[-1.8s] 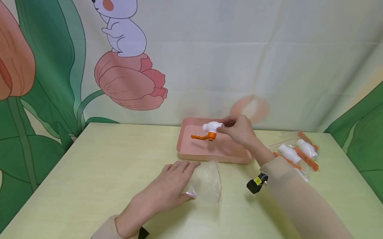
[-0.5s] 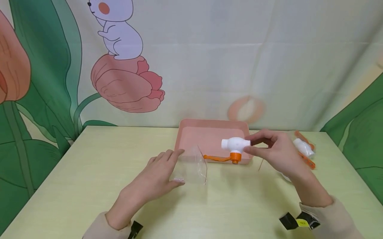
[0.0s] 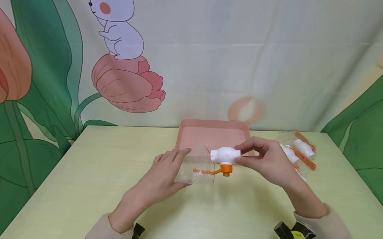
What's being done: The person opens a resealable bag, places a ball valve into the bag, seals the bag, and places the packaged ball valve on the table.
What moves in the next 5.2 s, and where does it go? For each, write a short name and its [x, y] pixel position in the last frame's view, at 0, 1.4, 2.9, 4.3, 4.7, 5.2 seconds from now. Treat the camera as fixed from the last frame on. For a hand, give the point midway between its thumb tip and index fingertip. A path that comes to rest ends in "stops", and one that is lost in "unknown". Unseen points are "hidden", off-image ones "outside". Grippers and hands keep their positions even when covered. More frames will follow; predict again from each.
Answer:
white ball valve with orange handle: [226, 158] [206, 174] [193, 163] [206, 181] stops
clear resealable plastic bag: [197, 165] [209, 177] [198, 166] [211, 184] stops
left hand: [187, 161] [202, 171] [190, 161] [193, 156] stops
right hand: [226, 152] [208, 167] [209, 166] [218, 159] [221, 157] [227, 154]

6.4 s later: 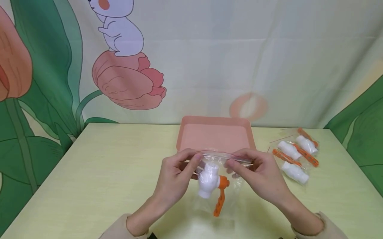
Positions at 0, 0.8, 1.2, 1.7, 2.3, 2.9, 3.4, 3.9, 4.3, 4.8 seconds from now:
left hand: [199, 153] [202, 154] [202, 156] [207, 158] [208, 162] [209, 161] [210, 163] [210, 162] [207, 161] [206, 159]
right hand: [220, 157] [222, 160] [221, 159] [220, 161] [216, 162] [218, 164] [215, 166] [219, 165] [222, 164] [226, 164]

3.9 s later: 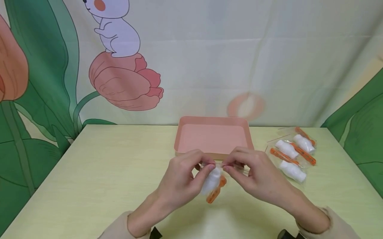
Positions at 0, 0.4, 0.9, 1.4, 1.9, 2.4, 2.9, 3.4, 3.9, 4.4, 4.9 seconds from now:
white ball valve with orange handle: [213, 181] [211, 180] [208, 179] [207, 180] [208, 181] [206, 172] [214, 168] [226, 168] [235, 172] [247, 180] [266, 185]
clear resealable plastic bag: [218, 181] [217, 180] [216, 179] [215, 180] [217, 181] [214, 172] [218, 164] [229, 162] [235, 165] [242, 173] [260, 179]
left hand: [208, 162] [205, 161] [203, 159] [202, 160] [201, 160] [191, 150] [193, 151] [201, 155] [210, 159] [212, 160] [211, 167]
right hand: [216, 165] [219, 164] [223, 163] [225, 163] [227, 162] [231, 163] [218, 163] [218, 164] [226, 166] [236, 172] [254, 178]

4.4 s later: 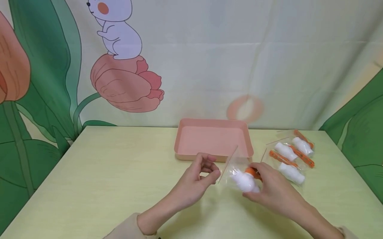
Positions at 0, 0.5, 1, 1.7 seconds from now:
white ball valve with orange handle: [246, 181] [265, 186] [275, 189] [283, 184]
clear resealable plastic bag: [242, 175] [259, 180] [270, 183] [277, 179]
left hand: [212, 161] [210, 168] [210, 174] [209, 179]
right hand: [236, 174] [254, 180] [264, 180] [270, 176]

